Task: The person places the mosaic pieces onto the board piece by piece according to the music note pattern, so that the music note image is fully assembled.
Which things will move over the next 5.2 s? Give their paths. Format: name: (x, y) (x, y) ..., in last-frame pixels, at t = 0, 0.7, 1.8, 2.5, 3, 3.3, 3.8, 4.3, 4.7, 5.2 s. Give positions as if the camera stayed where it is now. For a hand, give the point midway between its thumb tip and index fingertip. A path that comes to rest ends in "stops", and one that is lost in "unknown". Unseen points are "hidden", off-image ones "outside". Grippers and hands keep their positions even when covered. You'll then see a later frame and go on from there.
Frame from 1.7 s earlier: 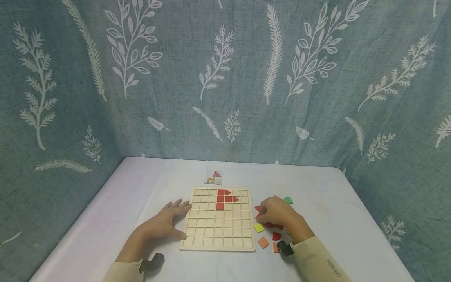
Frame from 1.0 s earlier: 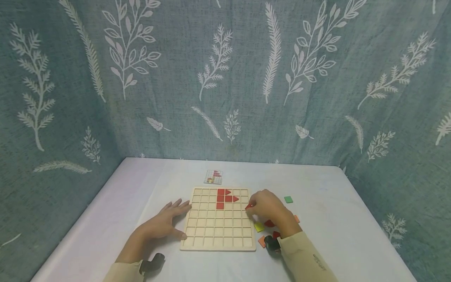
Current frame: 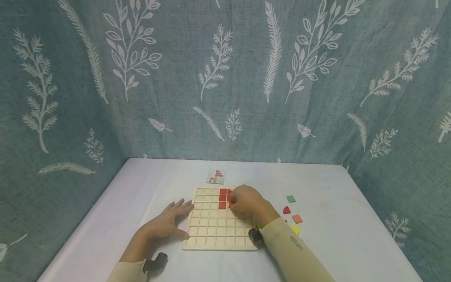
red square tile: hidden hidden hidden (282, 223) (282, 223) (282, 222) (280, 216) (262, 207) (249, 205) (241, 205)
right hand: (225, 206) (226, 207) (238, 202) (265, 211) (275, 218) (276, 225) (274, 219) (256, 210) (244, 207) (237, 206)

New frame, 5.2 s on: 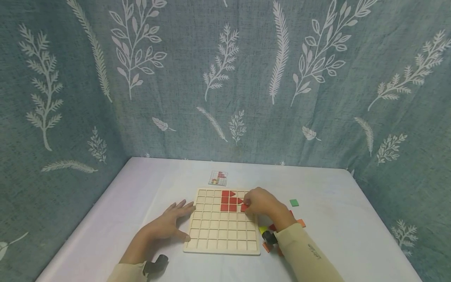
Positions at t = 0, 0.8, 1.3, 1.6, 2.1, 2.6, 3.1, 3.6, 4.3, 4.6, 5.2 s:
red triangle tile: (262, 210) (262, 210) (262, 210) (262, 210) (262, 210) (263, 209) (263, 208) (266, 205) (257, 203) (252, 204) (248, 205)
right hand: (239, 209) (235, 210) (236, 209) (243, 204) (255, 208) (255, 211) (255, 210) (257, 208) (246, 208) (243, 208) (240, 208)

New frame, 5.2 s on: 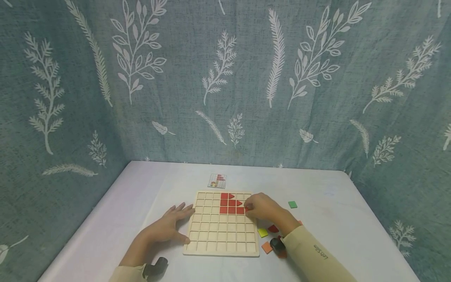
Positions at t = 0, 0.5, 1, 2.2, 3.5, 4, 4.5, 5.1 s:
orange square tile: hidden hidden hidden hidden (299, 225) (290, 221) (270, 218) (247, 217)
right hand: (239, 210) (238, 210) (243, 209) (278, 213) (291, 225) (282, 222) (262, 219) (239, 218)

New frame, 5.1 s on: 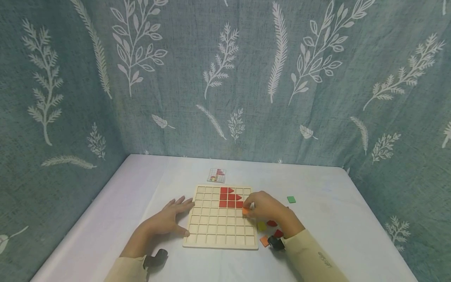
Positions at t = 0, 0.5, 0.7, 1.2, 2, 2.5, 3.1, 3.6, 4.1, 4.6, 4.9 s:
orange square tile: (246, 211) (231, 214) (227, 213) (223, 211) stops
right hand: (239, 211) (227, 214) (224, 213) (218, 210) (222, 211) (222, 211) (229, 209) (251, 201) (271, 196) (285, 198) (284, 200)

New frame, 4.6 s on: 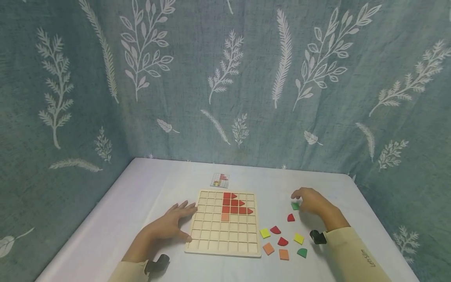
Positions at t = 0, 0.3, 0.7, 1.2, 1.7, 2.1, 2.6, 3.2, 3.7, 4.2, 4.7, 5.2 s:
green square tile: (295, 206) (295, 206) (295, 207) (293, 207) (288, 206) (276, 206) (255, 212) (236, 219) (226, 226) stops
right hand: (289, 204) (288, 206) (288, 207) (287, 207) (281, 207) (270, 207) (248, 212) (229, 219) (223, 225) (220, 225) stops

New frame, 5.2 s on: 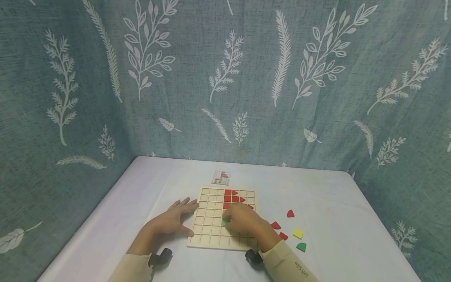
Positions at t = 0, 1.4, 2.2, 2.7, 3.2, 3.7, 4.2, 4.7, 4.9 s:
orange square tile: (268, 243) (268, 243) (269, 244) (270, 243) (260, 232) (245, 225) (230, 229) (225, 231) (224, 231)
right hand: (220, 222) (260, 228) (263, 243) (263, 243) (253, 230) (238, 225) (224, 230) stops

